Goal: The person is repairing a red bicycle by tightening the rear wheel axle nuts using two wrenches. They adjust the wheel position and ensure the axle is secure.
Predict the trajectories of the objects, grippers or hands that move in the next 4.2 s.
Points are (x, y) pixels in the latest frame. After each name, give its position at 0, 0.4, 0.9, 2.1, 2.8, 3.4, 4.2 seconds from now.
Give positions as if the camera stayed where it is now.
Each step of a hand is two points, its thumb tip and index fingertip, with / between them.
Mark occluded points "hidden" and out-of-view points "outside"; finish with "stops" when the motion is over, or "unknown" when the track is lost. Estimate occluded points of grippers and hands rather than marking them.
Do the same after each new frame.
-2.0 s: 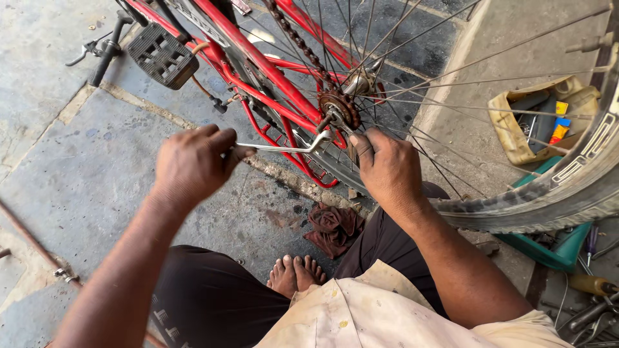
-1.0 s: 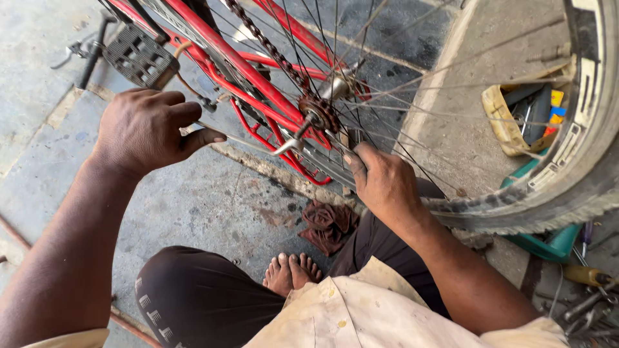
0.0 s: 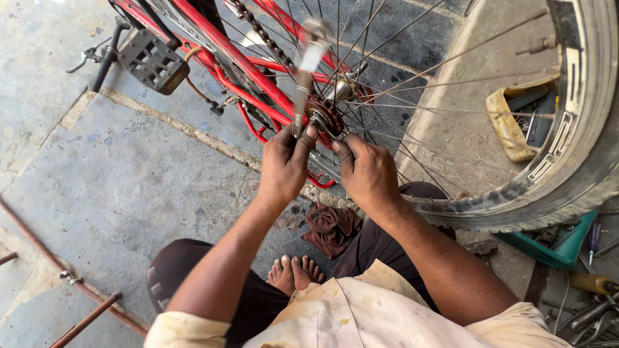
silver offset ring spanner: (301, 102) (276, 107) (271, 145) (268, 91) (262, 69) (260, 110) (264, 116)
small open-end wrench: (331, 139) (336, 127) (344, 133) (339, 133) (337, 130) (337, 138) (343, 135)
left hand: (313, 130)/(306, 146) (310, 119)/(310, 142) (271, 150)/(267, 148) (253, 83)/(202, 40) (247, 67)/(217, 24) (253, 109)/(226, 102) (254, 113)/(234, 95)
right hand: (336, 141)/(344, 151) (343, 135)/(356, 147) (346, 137)/(357, 148) (343, 139)/(353, 147) (343, 134)/(350, 145) (342, 143)/(344, 154) (350, 145)/(360, 150)

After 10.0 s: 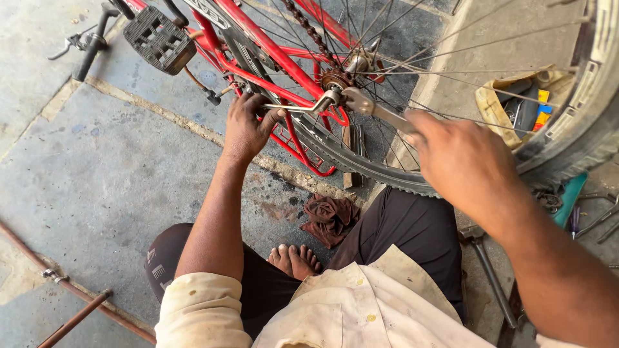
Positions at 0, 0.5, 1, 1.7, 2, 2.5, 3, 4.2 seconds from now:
silver offset ring spanner: (285, 108) (272, 100) (274, 100) (289, 105) (289, 98) (302, 112) (357, 135) (353, 141)
long flat riveted wrench: (426, 132) (431, 91) (432, 86) (431, 92) (435, 73) (424, 84) (414, 96) (408, 106)
left hand: (290, 111)/(268, 105) (271, 109)/(241, 85) (270, 111)/(241, 85) (292, 110)/(275, 114) (285, 103)/(265, 100) (306, 111)/(301, 125) (355, 136)/(391, 173) (357, 125)/(369, 142)
right hand: (416, 142)/(417, 120) (406, 99)/(412, 102) (404, 100)/(410, 99) (399, 96)/(418, 95) (402, 77)/(417, 74) (401, 92)/(410, 81) (393, 104)/(410, 94) (386, 108)/(402, 102)

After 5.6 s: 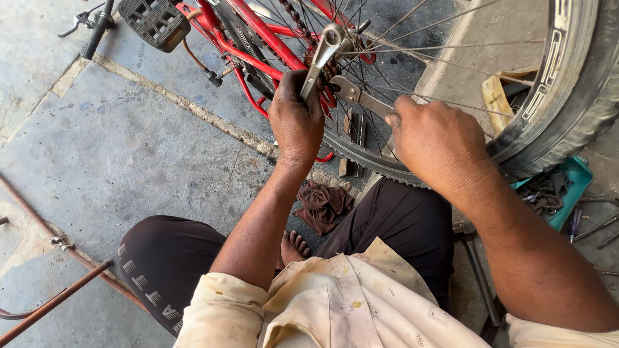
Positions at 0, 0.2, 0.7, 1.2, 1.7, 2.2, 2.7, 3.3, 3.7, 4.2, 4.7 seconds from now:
long flat riveted wrench: (406, 121) (405, 122) (398, 107) (402, 92) (381, 125) (399, 109) (426, 53) (415, 59) (388, 17) (402, 35) (348, 2)
left hand: (314, 82)/(308, 76) (312, 86)/(307, 75) (310, 81)/(311, 101) (308, 78)/(318, 103) (311, 73)/(322, 100) (318, 78)/(326, 105) (316, 78)/(325, 102) (311, 78)/(319, 103) stops
right hand: (392, 120)/(409, 121) (389, 123)/(406, 122) (380, 107)/(399, 109) (382, 96)/(400, 94) (367, 125)/(378, 126) (390, 116)/(406, 112) (406, 72)/(409, 74) (401, 58)/(414, 46) (373, 27)/outside (384, 35)/(399, 15) outside

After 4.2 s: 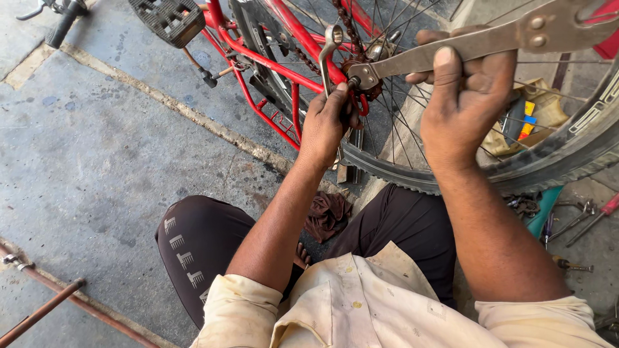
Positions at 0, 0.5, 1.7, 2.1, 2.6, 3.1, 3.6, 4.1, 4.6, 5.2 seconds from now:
silver offset ring spanner: (328, 93) (327, 93) (328, 95) (327, 94) (329, 92) (331, 87) (286, 112) (271, 51) (343, 74) (310, 103)
long flat riveted wrench: (469, 46) (416, 11) (424, 12) (458, 107) (455, 107) (462, 88) (462, 99) (464, 102) (450, 114) (443, 122)
left hand: (341, 82)/(347, 108) (341, 84)/(346, 109) (340, 84)/(347, 109) (340, 85)/(352, 102) (343, 85)/(353, 105) (346, 79)/(355, 102) (296, 99)/(303, 108) (314, 73)/(301, 53) (312, 45)/(305, 34) (316, 100)/(303, 109)
right hand: (451, 46)/(469, 28) (424, 3)/outside (413, 15)/(426, 7) (513, 116)/(528, 84) (481, 130)/(482, 104) (494, 95)/(502, 81) (484, 107)/(500, 105) (484, 112)/(493, 103) (469, 132)/(485, 123) (462, 146)/(479, 137)

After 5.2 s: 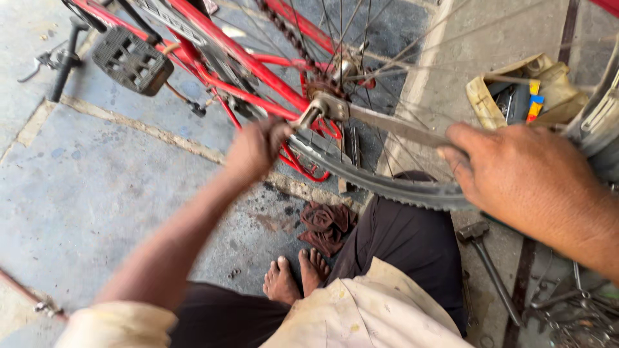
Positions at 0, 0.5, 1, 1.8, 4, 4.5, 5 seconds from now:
silver offset ring spanner: (290, 129) (373, 162) (298, 128) (313, 127) hidden hidden hidden
small open-end wrench: hidden hidden hidden hidden (466, 293) (472, 295) (465, 271)
long flat riveted wrench: (426, 138) (426, 135) (420, 135) (423, 138) (527, 295) stops
left hand: (295, 127)/(286, 135) (332, 144)/(368, 155) (322, 134)/(305, 124) (316, 123)/(309, 112) unknown
right hand: (449, 162)/(467, 149) (450, 158)/(463, 145) (446, 156)/(466, 149) (441, 157)/(459, 154) (476, 310)/(477, 295) (467, 310)/(477, 294) (467, 285)/(475, 274)

